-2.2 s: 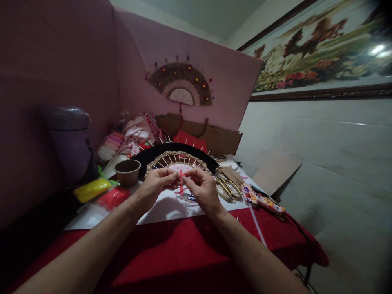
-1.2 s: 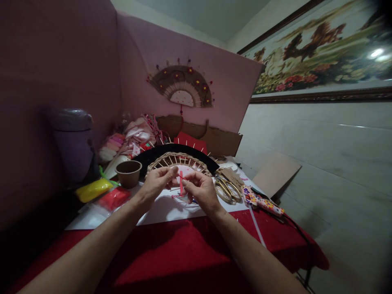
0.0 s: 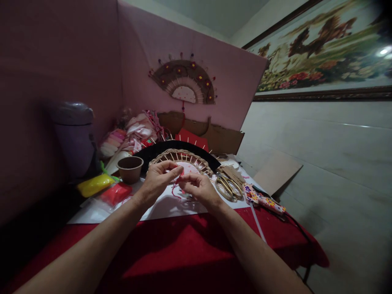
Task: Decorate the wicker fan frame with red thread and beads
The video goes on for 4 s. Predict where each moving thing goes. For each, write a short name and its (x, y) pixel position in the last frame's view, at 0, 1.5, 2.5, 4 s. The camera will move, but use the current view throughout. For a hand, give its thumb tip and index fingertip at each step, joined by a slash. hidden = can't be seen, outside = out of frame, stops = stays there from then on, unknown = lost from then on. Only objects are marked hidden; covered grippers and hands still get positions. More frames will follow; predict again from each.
red thread: (175, 189) (190, 185) (193, 186) (187, 197)
left hand: (185, 168)/(183, 172) (192, 183)/(193, 190) (193, 197)/(180, 200) (182, 177)/(179, 181)
right hand: (179, 183)/(177, 183) (195, 167)/(195, 171) (205, 163)/(206, 167) (182, 177)/(183, 181)

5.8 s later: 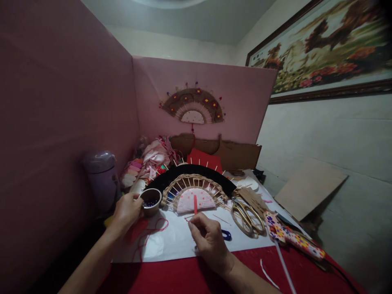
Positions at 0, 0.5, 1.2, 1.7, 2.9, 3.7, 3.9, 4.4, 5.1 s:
red thread: (191, 224) (197, 241) stops
brown cup of beads: (150, 201) (168, 218) (165, 227) (161, 226) (160, 224) (164, 222) stops
left hand: (141, 199)/(144, 202) (160, 215)/(158, 212) (159, 225)/(156, 223) (156, 223)/(152, 226) (155, 219)/(155, 223) (164, 217)/(167, 225) (165, 215)/(168, 222) (165, 213)/(168, 217) (170, 206)/(169, 207)

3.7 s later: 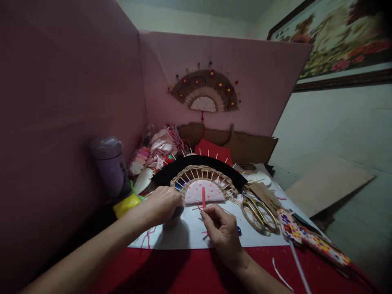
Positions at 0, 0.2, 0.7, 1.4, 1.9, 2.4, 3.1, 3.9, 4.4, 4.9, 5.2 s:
red thread: (205, 234) (205, 235) (205, 235) (206, 234) (212, 233) (213, 230) (211, 232) (215, 227) (212, 225) (210, 224) (209, 224)
small dark bead: hidden hidden hidden hidden (201, 193) (205, 196) (192, 199) (203, 205) (201, 200) (198, 199) (196, 197)
left hand: (171, 207)/(175, 214) (172, 205)/(175, 211) (172, 202)/(176, 207) (178, 197)/(177, 197) (198, 189)/(200, 195) (205, 194)/(204, 198) (195, 200)/(194, 206) (208, 202)/(203, 212) (205, 201)/(200, 204) (202, 198)/(200, 200) (201, 199)/(201, 195)
right hand: (203, 214)/(204, 222) (203, 213)/(203, 221) (202, 214)/(203, 222) (203, 212)/(204, 221) (212, 205)/(211, 212) (219, 201)/(217, 206) (214, 203)/(212, 209) (217, 217)/(213, 219) unknown

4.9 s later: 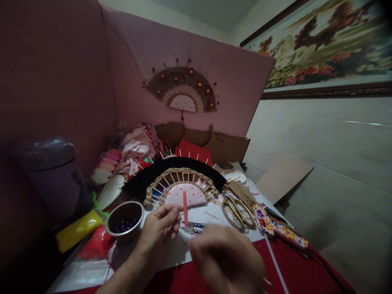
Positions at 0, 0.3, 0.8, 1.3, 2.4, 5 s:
right hand: (190, 229)/(187, 244) (190, 206)/(188, 213) (189, 211)/(188, 219) (188, 213)/(187, 221) (187, 216)/(185, 222) (187, 220)/(188, 227)

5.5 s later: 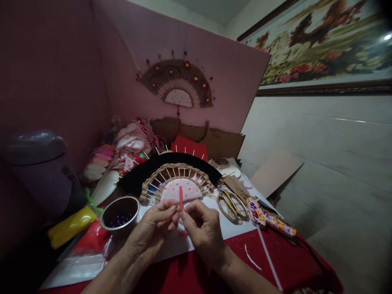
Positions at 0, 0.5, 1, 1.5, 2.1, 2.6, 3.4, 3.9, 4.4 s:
right hand: (182, 214)/(183, 222) (181, 214)/(182, 222) (181, 213)/(182, 222) (181, 213)/(182, 222) (181, 214)/(181, 222) (181, 214)/(181, 222) (180, 215)/(180, 222) (181, 213)/(181, 221) (180, 214)/(179, 215)

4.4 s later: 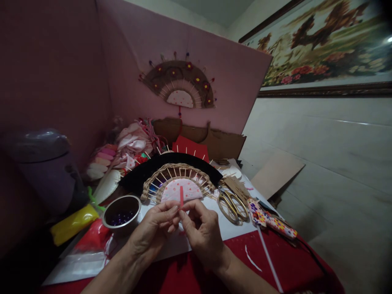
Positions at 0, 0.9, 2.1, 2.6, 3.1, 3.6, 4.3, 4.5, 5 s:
small dark bead: (179, 207) (182, 207) (180, 205) (179, 205) (178, 206) (177, 206) (170, 204) (173, 204) (176, 206)
left hand: (182, 209)/(180, 206) (184, 208)/(184, 203) (184, 208)/(181, 205) (181, 201)/(172, 216) (182, 201)/(175, 217) (181, 200)/(173, 218) (178, 201)/(174, 205) (177, 202)/(179, 207) (181, 206)/(180, 210)

